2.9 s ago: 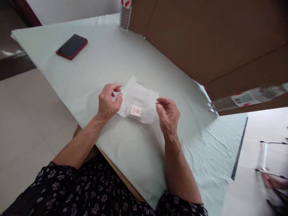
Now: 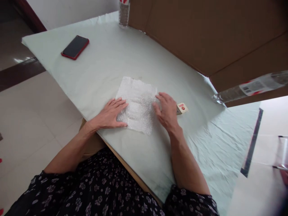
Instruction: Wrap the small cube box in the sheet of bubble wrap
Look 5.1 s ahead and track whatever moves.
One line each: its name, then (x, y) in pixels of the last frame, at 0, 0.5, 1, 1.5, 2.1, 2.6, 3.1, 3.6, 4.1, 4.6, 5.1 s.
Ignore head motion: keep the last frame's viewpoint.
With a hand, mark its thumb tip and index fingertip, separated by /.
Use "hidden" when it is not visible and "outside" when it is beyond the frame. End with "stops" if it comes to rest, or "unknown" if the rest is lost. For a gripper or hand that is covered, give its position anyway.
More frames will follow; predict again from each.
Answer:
small cream box with red logo: (182, 109) (173, 106) (135, 106) (137, 112) stops
sheet of bubble wrap: (136, 106) (136, 106) (136, 106) (136, 106) (135, 100) (138, 95) (137, 99) (138, 102) (137, 99) (136, 99) (138, 97)
left hand: (126, 123)/(127, 104) (120, 116)/(127, 103) (120, 116)/(126, 102) (120, 117)/(125, 101) (128, 120)/(131, 115) (135, 102)/(133, 103) (134, 104)/(132, 107) (134, 105)/(133, 107) (128, 105)/(128, 100) (119, 105)/(112, 98) (124, 105)/(119, 108)
right hand: (153, 104)/(153, 96) (167, 110)/(177, 96) (135, 112)/(132, 99) (139, 114)/(142, 98) (142, 118)/(140, 119) (141, 103)/(142, 106) (141, 107)/(143, 109) (153, 103)/(153, 104) (135, 112)/(132, 110) stops

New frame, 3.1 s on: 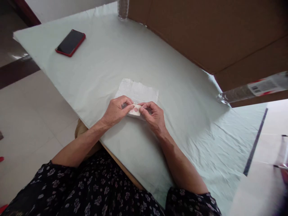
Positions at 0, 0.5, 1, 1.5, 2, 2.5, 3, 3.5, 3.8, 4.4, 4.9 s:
sheet of bubble wrap: (137, 100) (137, 102) (136, 99) (135, 99) (138, 97) (139, 97) (143, 101) (144, 103) (143, 102) (140, 101) (138, 100)
left hand: (133, 105)/(131, 108) (133, 106)/(132, 109) (126, 106)/(127, 101) (118, 105)/(111, 98) (122, 106)/(117, 109) (128, 104)/(124, 103) (126, 110)/(135, 114) (133, 112)/(137, 112) (133, 113)/(138, 113) (133, 113)/(137, 115) (132, 114)/(136, 105)
right hand: (140, 108)/(142, 111) (154, 104)/(153, 105) (134, 114)/(130, 111) (135, 111)/(132, 112) (135, 112)/(130, 112) (130, 113)/(131, 110) (144, 113)/(142, 103) (147, 116)/(157, 105) (144, 109)/(157, 97) (141, 106)/(152, 94) (139, 116)/(142, 98)

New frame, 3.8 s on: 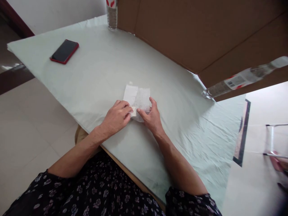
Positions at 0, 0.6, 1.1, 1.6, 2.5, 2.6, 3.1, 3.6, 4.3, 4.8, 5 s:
small cream box with red logo: (133, 112) (133, 112) (133, 112) (133, 112) (133, 112) (133, 112) (131, 114) (129, 117) (131, 109) stops
sheet of bubble wrap: (137, 103) (133, 101) (130, 100) (130, 101) (131, 106) (132, 106) (132, 115) (129, 117) (131, 108) (131, 107) (131, 106)
left hand: (128, 112)/(132, 112) (128, 113)/(131, 114) (127, 113)/(130, 104) (128, 110)/(130, 111) (128, 111)/(125, 98) (129, 111)/(126, 95) (127, 111)/(127, 109) (120, 117)/(128, 109) (130, 103)/(126, 108) (131, 109)/(128, 92) (132, 109)/(129, 92)
right hand: (137, 109)/(149, 97) (134, 105)/(144, 94) (134, 115)/(135, 98) (139, 99)/(142, 94) (131, 103)/(132, 102) (131, 104)/(132, 104) (133, 113)/(130, 114) (132, 122)/(126, 114) (129, 113)/(130, 101) (134, 109)/(141, 93) (129, 111)/(133, 96)

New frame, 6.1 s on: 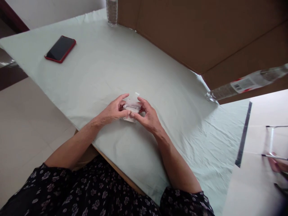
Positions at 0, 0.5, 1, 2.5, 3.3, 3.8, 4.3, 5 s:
left hand: (131, 112)/(128, 95) (131, 113)/(129, 95) (131, 111)/(128, 95) (129, 106)/(130, 96) (126, 101)/(127, 95) (124, 102)/(124, 96) (123, 102)/(124, 97) (126, 110)/(128, 97)
right hand: (129, 114)/(135, 97) (136, 103)/(135, 99) (136, 102)/(134, 97) (133, 104)/(132, 99) outside/(142, 204) unknown

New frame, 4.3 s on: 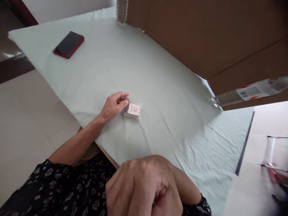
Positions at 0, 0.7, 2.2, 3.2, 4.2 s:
small cream box with red logo: (133, 110) (133, 109) (132, 117) stops
sheet of bubble wrap: (134, 110) (133, 109) (136, 110) (139, 106) (146, 104)
left hand: (129, 101)/(130, 96) (131, 109)/(133, 96) (133, 108)/(136, 103) (132, 104)/(129, 94) (138, 101)/(136, 100)

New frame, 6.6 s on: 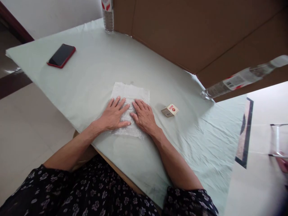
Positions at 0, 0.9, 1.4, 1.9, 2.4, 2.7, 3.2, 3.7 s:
small cream box with red logo: (170, 111) (170, 111) (165, 108) (129, 111) stops
left hand: (129, 122)/(129, 105) (127, 127)/(131, 116) (118, 117)/(122, 109) (117, 117)/(123, 106) (116, 117)/(122, 106) (116, 116)/(123, 106) (116, 116)/(122, 105) (113, 136)/(120, 127)
right hand: (130, 113)/(131, 103) (165, 111)/(175, 102) (158, 113)/(165, 104) (127, 118)/(129, 103) (129, 117)/(129, 105) (129, 117)/(129, 104) (128, 117)/(129, 105) (130, 141)/(128, 128)

